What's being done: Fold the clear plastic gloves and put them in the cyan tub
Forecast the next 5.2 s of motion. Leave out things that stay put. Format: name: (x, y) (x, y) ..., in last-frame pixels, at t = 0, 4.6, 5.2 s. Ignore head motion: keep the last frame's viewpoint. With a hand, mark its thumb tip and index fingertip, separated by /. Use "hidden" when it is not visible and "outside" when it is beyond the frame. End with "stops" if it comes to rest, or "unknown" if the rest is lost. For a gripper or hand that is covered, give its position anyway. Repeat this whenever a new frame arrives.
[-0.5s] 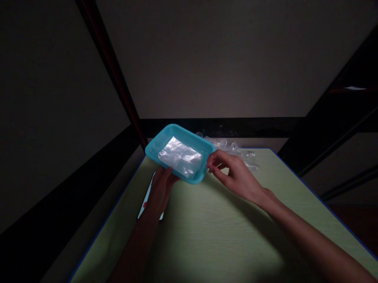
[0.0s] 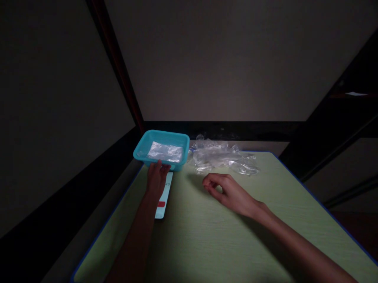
left hand: (163, 157)/(159, 160) outside (214, 224)/(214, 228)
right hand: (208, 187)/(206, 192) (219, 225)/(218, 234) (234, 176)/(233, 173)

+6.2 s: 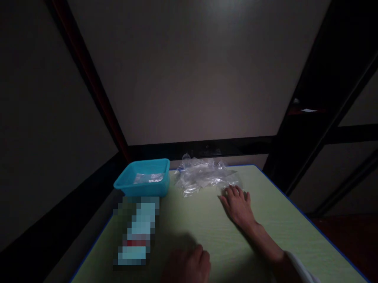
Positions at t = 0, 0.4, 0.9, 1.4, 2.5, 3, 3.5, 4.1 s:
clear plastic glove: hidden hidden (210, 177) (201, 188) (199, 247) (202, 250) (210, 252) (210, 252)
left hand: (197, 258)/(202, 260) (196, 246)/(201, 254) (199, 246)/(204, 254) (194, 226)/(198, 223) (176, 233)/(171, 211) (199, 274)/(207, 259) outside/(220, 262) outside/(222, 267)
right hand: (222, 196)/(224, 191) (230, 193)/(227, 190) (221, 193)/(215, 181) (220, 223)/(202, 195) (214, 250)/(204, 232) (211, 253)/(199, 231) (214, 243)/(201, 231) (217, 219)/(214, 204)

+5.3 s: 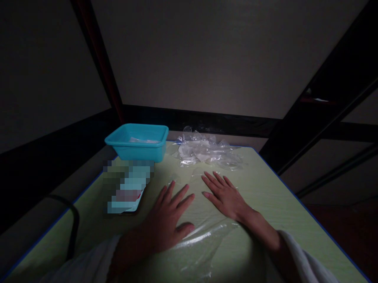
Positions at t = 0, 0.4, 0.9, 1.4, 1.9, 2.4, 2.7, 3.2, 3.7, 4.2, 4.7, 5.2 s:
clear plastic glove: (200, 215) (201, 214) (202, 213) (209, 215) (207, 216) (205, 214) (207, 213) (206, 214) (204, 214) (201, 208) (208, 206) (208, 207)
left hand: (189, 225)/(194, 197) (189, 226)/(194, 197) (187, 233)/(202, 206) (197, 257)/(206, 239) (192, 221)/(198, 197) (187, 216)/(197, 201) (192, 250)/(208, 221) (187, 218)/(192, 198) (174, 201)/(178, 183) (176, 190)/(176, 197) (195, 233)/(200, 240) (194, 221)/(193, 228)
right hand: (203, 194)/(202, 177) (215, 184)/(216, 171) (221, 182)/(221, 170) (224, 180)/(219, 176) (198, 200)/(195, 182) (207, 195)/(206, 177) (211, 234)/(200, 191) (217, 244)/(201, 196) (214, 241)/(201, 199) (212, 254)/(199, 240) (208, 213)/(195, 191) (246, 180)/(234, 172)

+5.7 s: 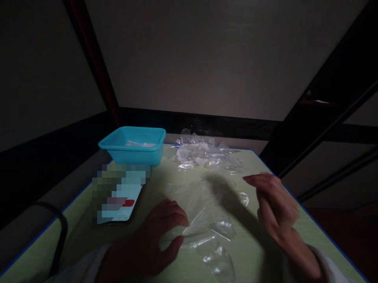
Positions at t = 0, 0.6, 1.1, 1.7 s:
left hand: (179, 231)/(189, 232) (186, 240)/(198, 208) (186, 237)/(195, 209) (190, 227)/(195, 201)
right hand: (255, 189)/(241, 186) (216, 224)/(226, 238) (253, 206)/(253, 217) (197, 211)/(194, 190)

